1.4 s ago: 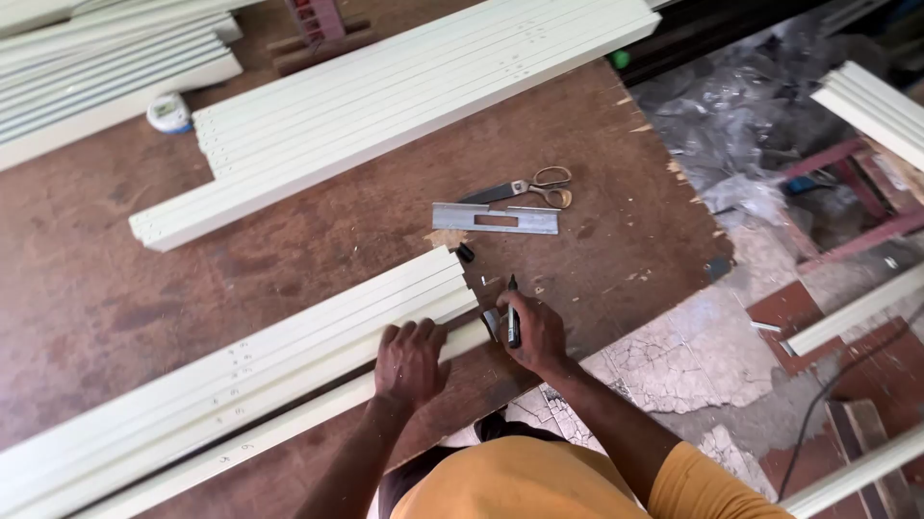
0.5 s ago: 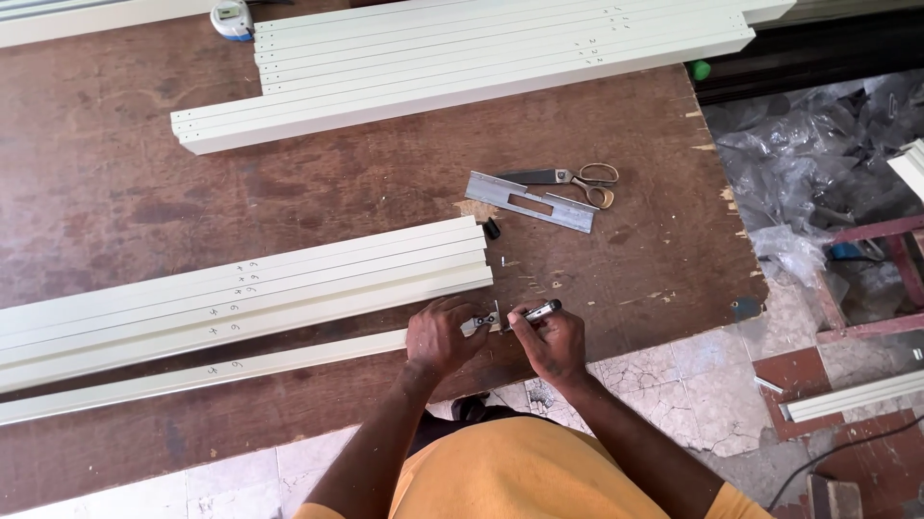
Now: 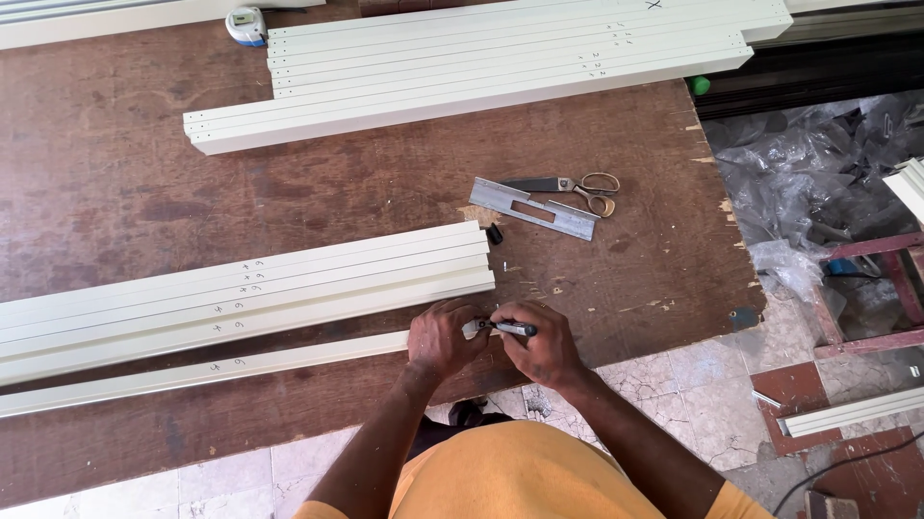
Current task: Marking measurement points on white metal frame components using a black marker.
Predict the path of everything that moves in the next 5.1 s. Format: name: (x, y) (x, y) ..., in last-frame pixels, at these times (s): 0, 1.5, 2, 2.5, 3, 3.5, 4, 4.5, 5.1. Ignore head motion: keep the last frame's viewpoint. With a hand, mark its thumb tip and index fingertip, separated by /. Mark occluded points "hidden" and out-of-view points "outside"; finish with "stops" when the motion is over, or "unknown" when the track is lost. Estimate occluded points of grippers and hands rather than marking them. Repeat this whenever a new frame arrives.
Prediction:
black marker: (511, 329) (498, 308) (518, 295) (504, 300) (507, 296) (506, 277) (493, 285) (536, 285) (511, 297)
small metal bracket: (476, 327) (470, 307) (475, 309) (473, 311) (474, 314) (487, 278) (469, 299) stops
white metal profile: (243, 366) (241, 391) stops
white metal profile: (245, 324) (243, 350) (238, 347) (235, 345) (237, 349) (249, 369) stops
white metal profile: (245, 306) (245, 306) (245, 306) (245, 306) (245, 306) (240, 321) (241, 339) stops
left hand: (485, 332)/(480, 315) (482, 311)/(476, 293) (478, 317)/(470, 298) (481, 318)/(472, 301) (477, 323)/(474, 298) (452, 296)/(455, 270) (478, 306)/(473, 283) (482, 310)/(474, 286) (477, 309)/(478, 293)
right hand: (497, 330)/(498, 317) (490, 321)/(488, 299) (497, 298)/(499, 295) (494, 312)/(489, 297) (498, 300)/(498, 290) (488, 290)/(494, 276) (485, 306)/(489, 292) (521, 279)/(511, 272) (493, 298)/(497, 287)

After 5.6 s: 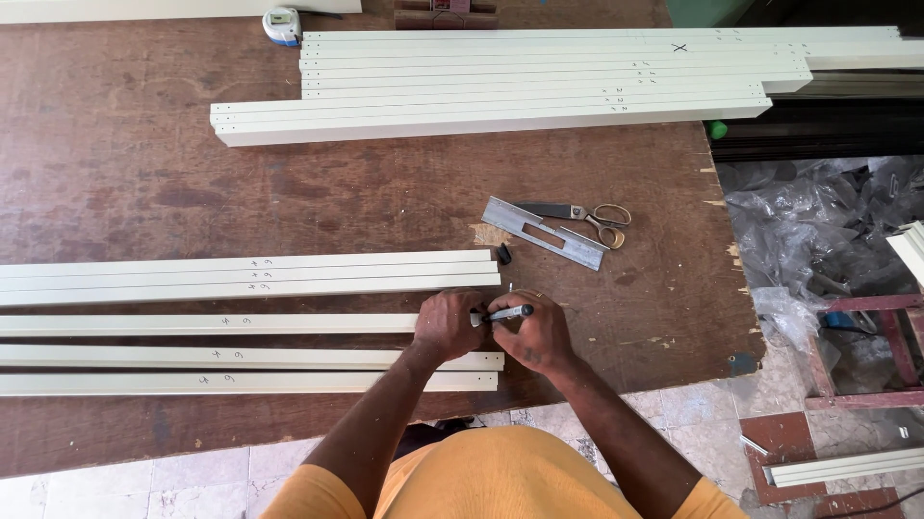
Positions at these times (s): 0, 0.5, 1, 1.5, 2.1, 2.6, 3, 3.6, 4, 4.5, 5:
black marker: (508, 313) (533, 308) (540, 307) (556, 308) (530, 312) (529, 311) (554, 315) (541, 299) (538, 302) (530, 302) (530, 306)
small metal bracket: (478, 319) (516, 306) (523, 304) (496, 314) (492, 316) (497, 317) (529, 315) (497, 305) (496, 308) stops
white metal profile: (250, 324) (260, 343) stops
white metal profile: (256, 288) (256, 288) (275, 303) (271, 307) (272, 303) (270, 307) (270, 329) stops
white metal profile: (256, 275) (256, 275) (256, 275) (256, 275) (256, 275) (256, 275) (267, 279) (266, 300) stops
left hand: (483, 327)/(482, 311) (480, 348)/(488, 317) (481, 321)/(479, 303) (497, 322)/(491, 305) (497, 323)/(496, 308) (498, 326)/(497, 303) (451, 280)/(451, 262) (502, 314)/(497, 297) (495, 316)/(498, 301) (502, 316)/(501, 303) (507, 321)/(501, 301)
right hand: (496, 325)/(495, 310) (510, 317)/(518, 310) (523, 316)/(529, 297) (536, 304)/(532, 285) (520, 321)/(519, 305) (529, 305)/(528, 294) (537, 322)/(544, 309) (523, 306)/(523, 284) (519, 299)/(524, 298) (518, 312)/(515, 295) (530, 328)/(526, 301)

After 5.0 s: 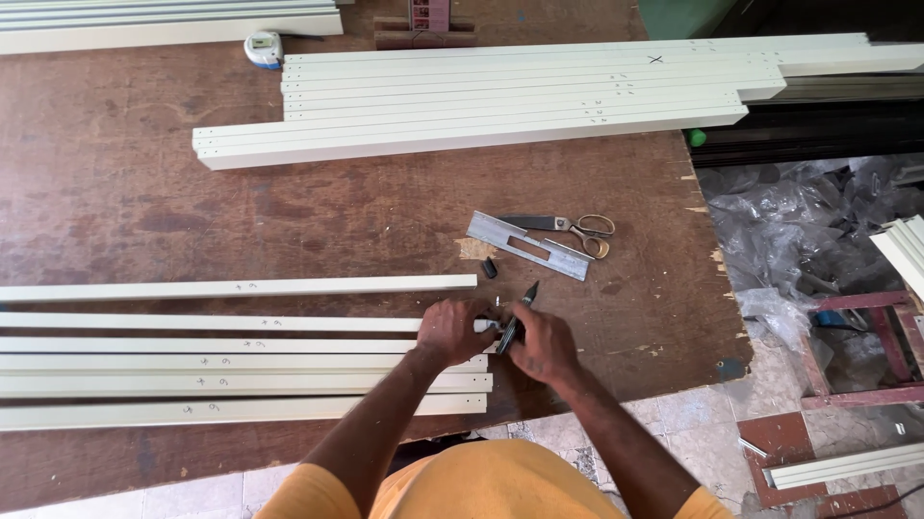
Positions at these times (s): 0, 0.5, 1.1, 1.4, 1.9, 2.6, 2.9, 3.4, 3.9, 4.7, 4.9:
black marker: (517, 319) (526, 306) (546, 310) (529, 313) (525, 311) (542, 309) (534, 308) (558, 321) (546, 309) (545, 306) (524, 318)
small metal bracket: (488, 326) (503, 308) (495, 315) (493, 316) (497, 315) (521, 313) (502, 312) (510, 325) (496, 323) (499, 326) (499, 318)
white metal profile: (257, 324) (270, 341) stops
white metal profile: (244, 287) (263, 308) (265, 306) (264, 304) (265, 305) (296, 293) (293, 290) (268, 308) (273, 306) (267, 313) (260, 302)
left hand: (494, 334)/(488, 314) (482, 324)/(476, 307) (495, 321)/(494, 311) (496, 321)/(496, 311) (500, 324)/(495, 306) (482, 322)/(483, 303) (505, 329)/(490, 303) (519, 343)/(520, 312) (507, 341)/(507, 304) (513, 349)/(500, 309) (509, 336)/(513, 297)
right hand: (517, 340)/(513, 313) (511, 317)/(519, 302) (530, 304)/(523, 303) (518, 320)/(520, 304) (516, 309)/(520, 299) (531, 321)/(540, 304) (521, 323)/(528, 306) (542, 315)/(539, 309) (523, 310)/(527, 310) (514, 318)/(523, 321) (523, 336)/(521, 312)

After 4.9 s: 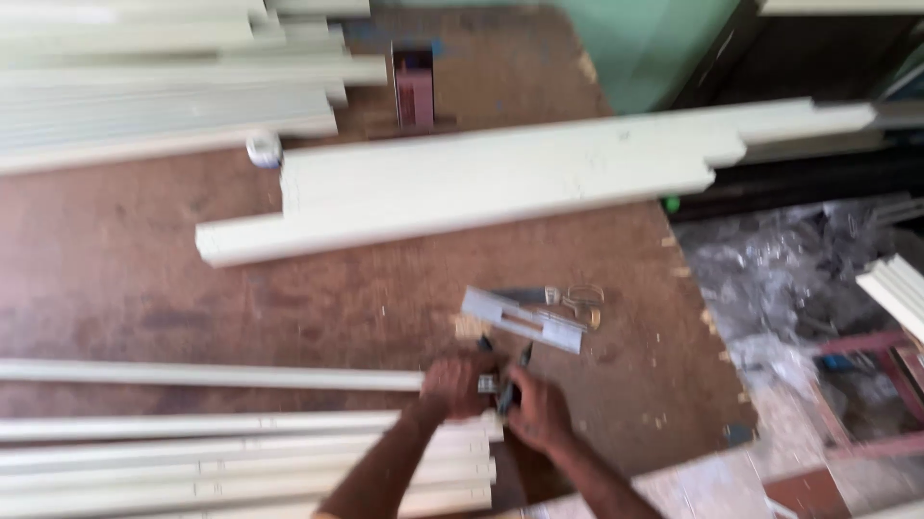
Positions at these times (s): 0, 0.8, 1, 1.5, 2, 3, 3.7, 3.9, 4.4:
black marker: (513, 382) (563, 392) (546, 387) (520, 382) (526, 382) (523, 383) (570, 389) (561, 388) (536, 387)
small metal bracket: (488, 383) (540, 388) (523, 389) (488, 385) (489, 388) (490, 389) (550, 383) (541, 380) (516, 381)
white metal profile: (250, 448) (250, 448) (250, 448) (250, 448) (250, 448) (250, 448) (264, 427) (266, 410) (269, 409)
white metal profile: (260, 422) (275, 393) (293, 399) (286, 394) (271, 397) (261, 402) (262, 367) stops
white metal profile: (257, 376) (293, 350) stops
left hand: (499, 401)/(500, 361) (495, 394)/(475, 364) (476, 416)/(470, 378) (495, 404)/(489, 369) (500, 405)/(496, 370) (490, 401)/(492, 370) (478, 401)/(468, 401) (468, 378)/(456, 383) (470, 412)/(464, 369)
right hand: (513, 401)/(509, 376) (551, 402)/(558, 383) (536, 402)/(540, 386) (507, 407)/(509, 379) (508, 379)/(510, 378) (505, 375)/(505, 370) (560, 395)/(565, 376) (547, 396)/(553, 375) (528, 396)/(529, 377)

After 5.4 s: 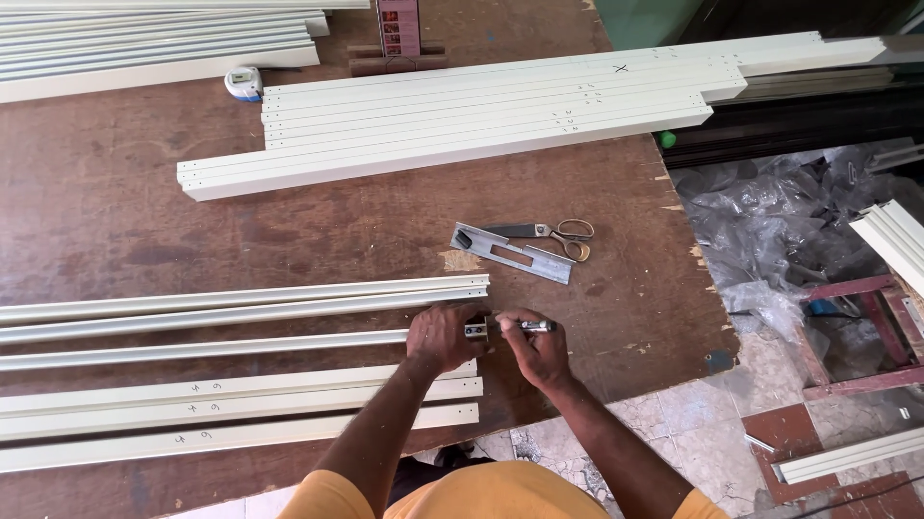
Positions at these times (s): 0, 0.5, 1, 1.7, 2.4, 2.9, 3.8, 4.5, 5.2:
black marker: (528, 326) (497, 331) (520, 316) (549, 335) (512, 339) (497, 344) (499, 335) (514, 316) (551, 331)
small metal bracket: (476, 330) (474, 334) (479, 335) (524, 335) (491, 340) (465, 344) (465, 344) (467, 343) (525, 331)
white metal profile: (241, 408) (241, 408) (241, 408) (241, 408) (241, 408) (241, 408) (241, 408) (241, 408) (242, 386)
white metal profile: (240, 386) (240, 386) (240, 386) (240, 376) (243, 368) (236, 357) (232, 350) (231, 350) (230, 342)
white metal profile: (245, 345) (243, 344) (241, 345) (241, 317) stops
left hand: (490, 352)/(481, 311) (488, 351)/(477, 325) (491, 355)/(484, 315) (450, 362)/(440, 346) (452, 358)/(455, 333) (480, 360)/(477, 323) (477, 365)/(473, 329) (475, 368)/(454, 343) (463, 383)/(457, 361)
right hand: (507, 322)/(501, 312) (490, 337)/(489, 322) (504, 311)/(504, 304) (535, 346)/(542, 331) (506, 349)/(507, 334) (484, 363)/(483, 338) (478, 338)/(485, 334) (482, 329)/(493, 337) (535, 344)/(543, 328)

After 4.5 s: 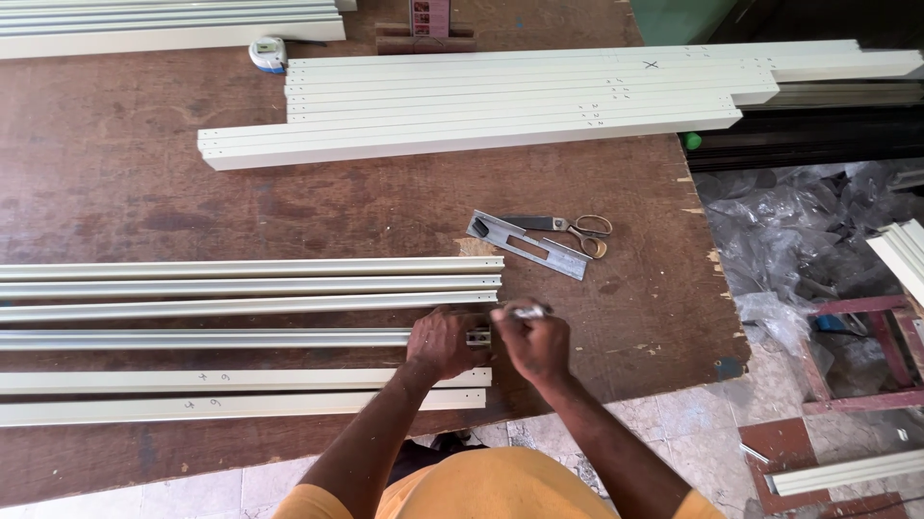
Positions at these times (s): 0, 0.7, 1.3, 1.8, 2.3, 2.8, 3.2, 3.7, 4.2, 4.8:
black marker: (525, 311) (563, 328) (538, 343) (508, 345) (515, 345) (498, 348) (521, 340) (575, 334) (542, 346) (516, 354)
small metal bracket: (478, 337) (537, 327) (514, 344) (476, 349) (477, 351) (473, 355) (479, 354) (548, 338) (516, 353) (482, 363)
white metal profile: (243, 407) (243, 407) (243, 407) (243, 407) (243, 407) (243, 407) (243, 407) (255, 400) (265, 397) (260, 378)
white metal profile: (245, 379) (252, 379) (258, 369) (249, 369) (244, 362) (240, 364) (241, 362) (247, 356) stops
left hand: (485, 363)/(465, 336) (473, 377)/(467, 355) (470, 381)/(468, 348) (486, 371)/(480, 327) (487, 370)/(482, 333) (483, 373)/(480, 340) (486, 371)/(484, 332) (467, 394)/(471, 348) (456, 397)/(465, 352) (484, 377)/(481, 337)
right hand: (493, 324)/(504, 332) (546, 340)/(554, 325) (528, 354)/(531, 342) (493, 367)/(497, 342) (497, 345)/(498, 344) (489, 358)/(487, 343) (509, 329)/(509, 319) (557, 344)/(564, 334) (528, 359)/(533, 348) (503, 377)/(505, 355)

